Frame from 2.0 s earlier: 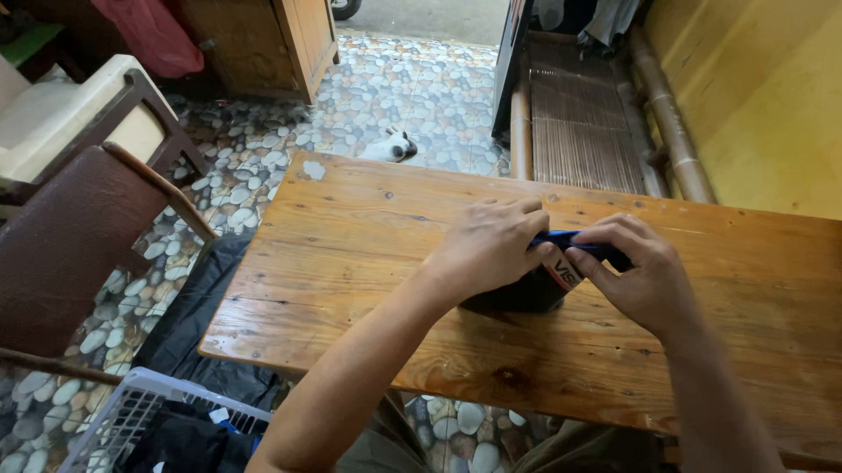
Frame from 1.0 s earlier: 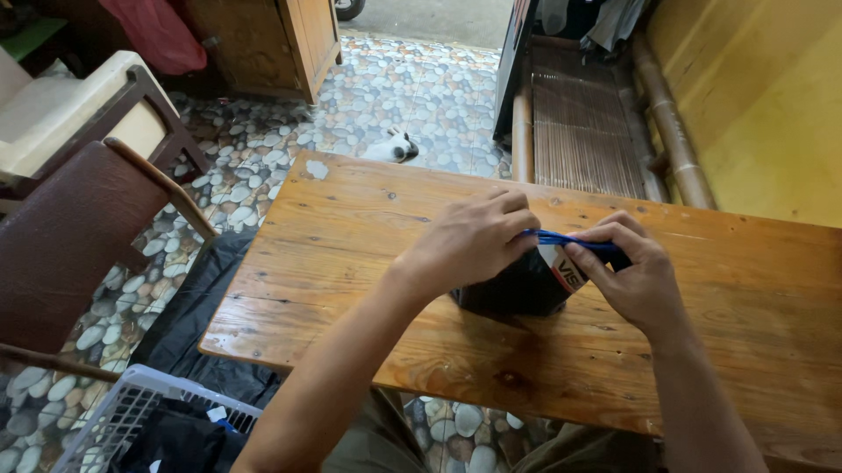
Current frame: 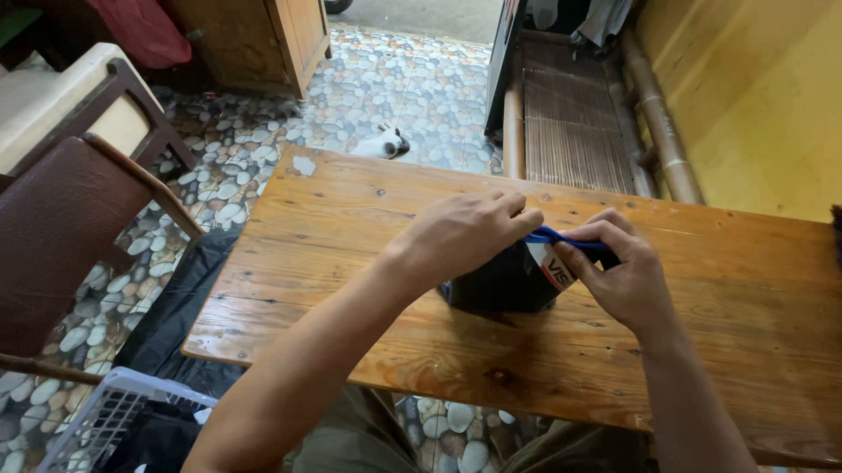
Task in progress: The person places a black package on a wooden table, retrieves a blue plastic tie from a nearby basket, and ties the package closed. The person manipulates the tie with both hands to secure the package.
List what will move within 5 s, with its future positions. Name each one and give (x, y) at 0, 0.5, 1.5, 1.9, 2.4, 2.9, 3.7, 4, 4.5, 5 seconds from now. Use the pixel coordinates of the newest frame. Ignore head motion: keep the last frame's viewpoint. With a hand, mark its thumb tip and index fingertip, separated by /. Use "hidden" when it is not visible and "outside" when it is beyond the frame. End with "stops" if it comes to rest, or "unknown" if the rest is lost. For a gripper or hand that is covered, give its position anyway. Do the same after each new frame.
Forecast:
black pouch with blue zipper edge: (513, 275) (514, 274) (504, 270) (502, 272) (500, 274) (504, 278) (497, 279) (507, 274) (519, 275) (529, 280)
left hand: (508, 220)/(527, 218) (509, 226)/(531, 225) (520, 244)/(514, 214) (520, 241)/(511, 214) (526, 243)/(520, 221) (530, 243)/(524, 228) (523, 245)/(525, 225) (531, 244)/(527, 227) (528, 250)/(539, 210) (541, 259)/(534, 234)
right hand: (555, 247)/(563, 238) (553, 250)/(558, 229) (523, 242)/(533, 224) (517, 230)/(525, 218) (529, 221)/(538, 216) (542, 219)/(557, 227) (529, 225)/(540, 237) (543, 237)/(559, 231) (551, 250)/(557, 238) (559, 253)/(563, 216)

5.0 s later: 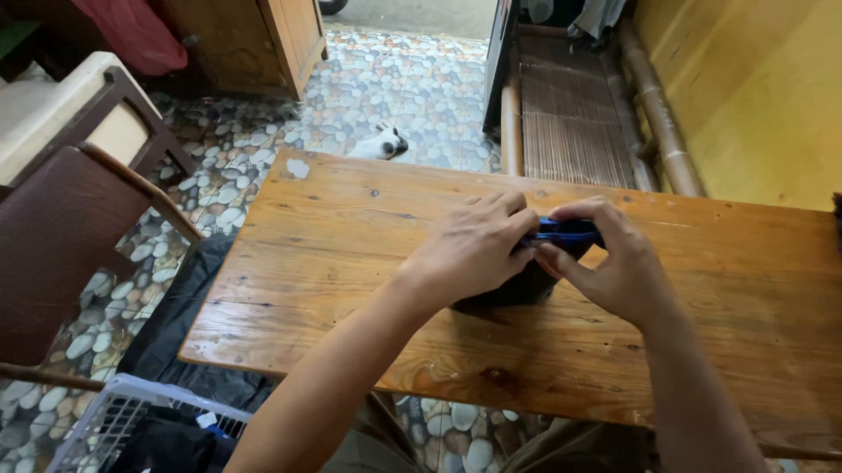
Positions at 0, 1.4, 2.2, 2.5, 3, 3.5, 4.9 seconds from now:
black pouch with blue zipper edge: (520, 279) (506, 278) stops
left hand: (531, 258)/(523, 233) (522, 250)/(521, 220) (518, 227)/(514, 221) (510, 221)/(514, 219) (505, 217)/(516, 215) (511, 234)/(526, 229) (504, 222)/(523, 225)
right hand: (549, 251)/(552, 214) (533, 252)/(537, 233) (531, 248)/(534, 233) (529, 250)/(532, 233) (529, 248)/(533, 235) (531, 249)/(539, 233) (532, 253)/(534, 226)

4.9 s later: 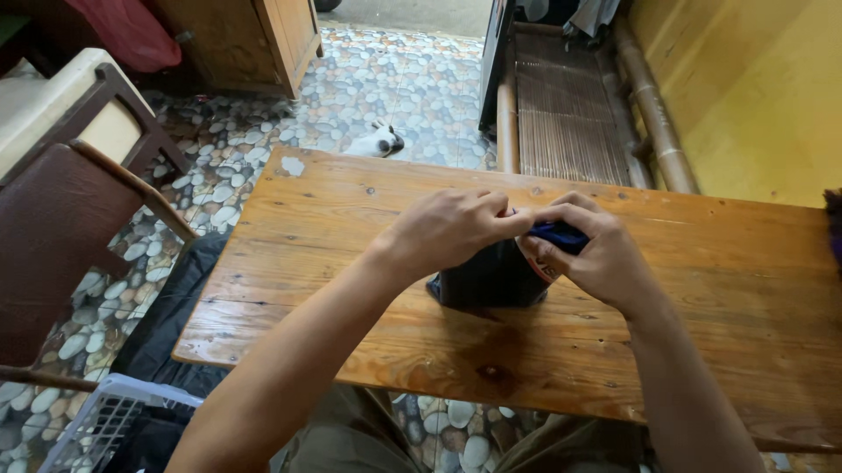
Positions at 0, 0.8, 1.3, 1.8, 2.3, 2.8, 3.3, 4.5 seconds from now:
black pouch with blue zipper edge: (497, 271) (494, 271) (494, 272) (490, 274) (484, 277) (475, 279) (487, 274) (488, 276)
left hand: (498, 218)/(517, 220) (510, 223)/(531, 215) (514, 242)/(511, 222) (510, 240)/(505, 224) (511, 242)/(509, 227) (502, 248)/(505, 223) (504, 247)/(508, 224) (510, 230)/(505, 217)
right hand: (527, 249)/(528, 221) (525, 251)/(527, 230) (527, 241)/(525, 228) (508, 221)/(523, 223) (528, 218)/(542, 233) (503, 219)/(514, 233) (523, 247)/(533, 226) (519, 245)/(522, 231)

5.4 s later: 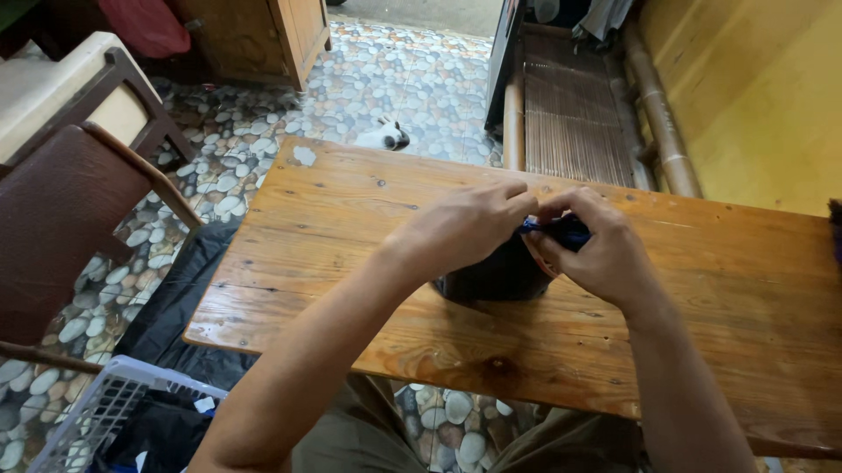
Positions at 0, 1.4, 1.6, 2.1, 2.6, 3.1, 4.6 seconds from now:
left hand: (512, 220)/(523, 213) (526, 227)/(524, 204) (521, 245)/(511, 220) stops
right hand: (532, 241)/(536, 217) (524, 230)/(530, 217) (526, 221)/(537, 218) (525, 222)/(537, 222) (527, 222)/(541, 224) (526, 213)/(538, 227) (535, 226)/(550, 238)

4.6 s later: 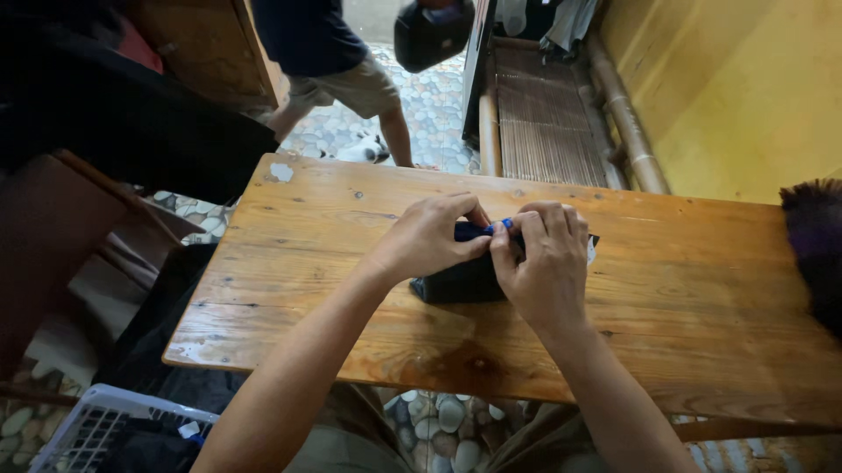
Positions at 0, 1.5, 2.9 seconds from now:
left hand: (490, 246)/(483, 227) (502, 237)/(500, 221) (504, 228)/(502, 217)
right hand: (501, 227)/(516, 238) (521, 238)/(529, 228) (519, 236)/(528, 225)

